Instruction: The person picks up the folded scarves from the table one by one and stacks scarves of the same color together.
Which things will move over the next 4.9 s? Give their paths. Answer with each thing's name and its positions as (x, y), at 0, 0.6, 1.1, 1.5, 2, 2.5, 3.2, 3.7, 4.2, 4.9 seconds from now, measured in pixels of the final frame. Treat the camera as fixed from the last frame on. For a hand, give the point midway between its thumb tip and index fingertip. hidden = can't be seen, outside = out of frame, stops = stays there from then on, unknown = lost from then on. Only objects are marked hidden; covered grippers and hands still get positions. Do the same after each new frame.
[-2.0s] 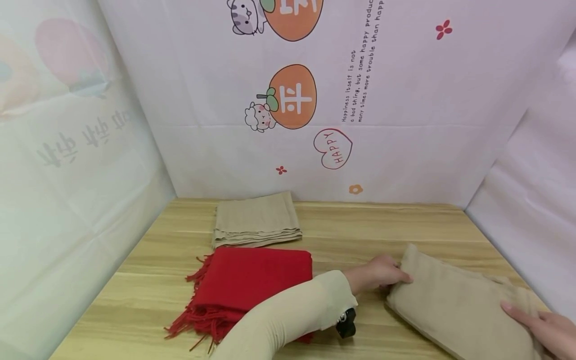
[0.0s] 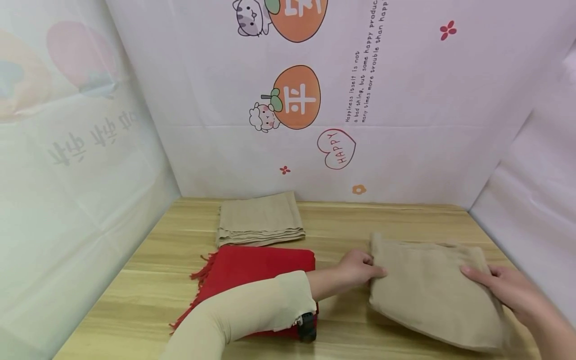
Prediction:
folded beige scarf with smooth edge: (436, 293) (421, 292) (415, 295) (413, 296) stops
left hand: (389, 276) (377, 279) (374, 283) (372, 286) (371, 288) (368, 290) (368, 290) (368, 289) (360, 278) (337, 239)
right hand: (473, 273) (456, 273) (448, 276) (445, 277) (444, 276) (445, 279) (446, 277) (449, 275) (456, 271) (447, 241)

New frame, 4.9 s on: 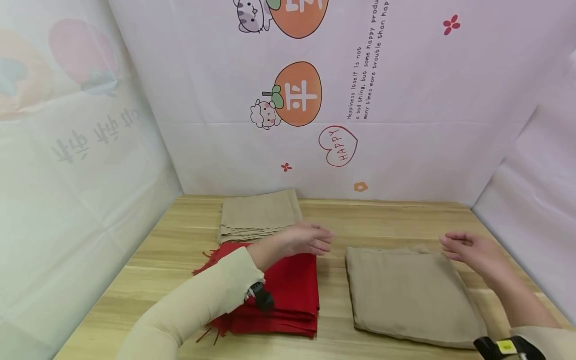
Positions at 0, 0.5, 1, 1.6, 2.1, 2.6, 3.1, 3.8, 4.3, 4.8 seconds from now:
left hand: (338, 236) (296, 211) (250, 203) (223, 220) (228, 221) (232, 222) (235, 223) (237, 221) stops
right hand: (449, 238) (416, 219) (360, 211) (315, 218) (308, 227) (306, 225) (300, 225) (300, 226) (300, 224) (299, 220)

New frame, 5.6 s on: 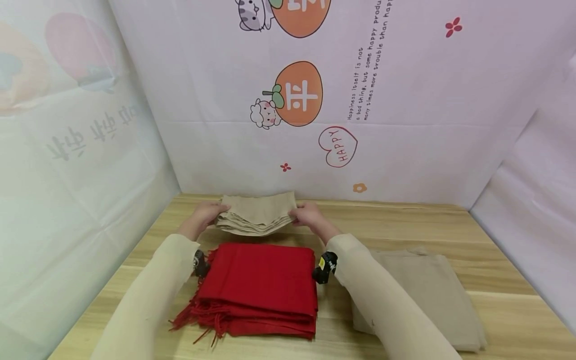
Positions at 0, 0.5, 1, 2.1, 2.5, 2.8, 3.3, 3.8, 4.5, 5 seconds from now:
folded beige scarf with layered edges: (257, 213) (257, 211) (256, 210) (278, 209) (290, 211) (304, 214) (326, 218) (351, 224) (385, 233) (407, 243)
left hand: (233, 209) (233, 205) (233, 203) (253, 199) (266, 202) (278, 204) (298, 206) (322, 210) (349, 217) (368, 227)
right hand: (295, 212) (294, 208) (294, 204) (317, 202) (333, 204) (347, 207) (371, 209) (398, 214) (436, 227) (463, 240)

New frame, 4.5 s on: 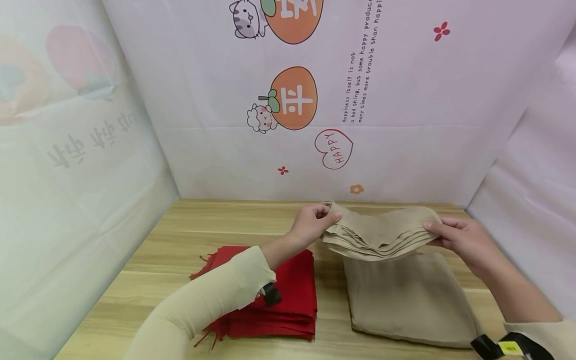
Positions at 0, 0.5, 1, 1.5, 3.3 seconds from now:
folded beige scarf with layered edges: (380, 232) (401, 242) (418, 255) (419, 268) (411, 284)
left hand: (345, 217) (363, 227) (375, 241) (374, 255) (368, 289)
right hand: (428, 226) (455, 237) (471, 253) (474, 269) (480, 313)

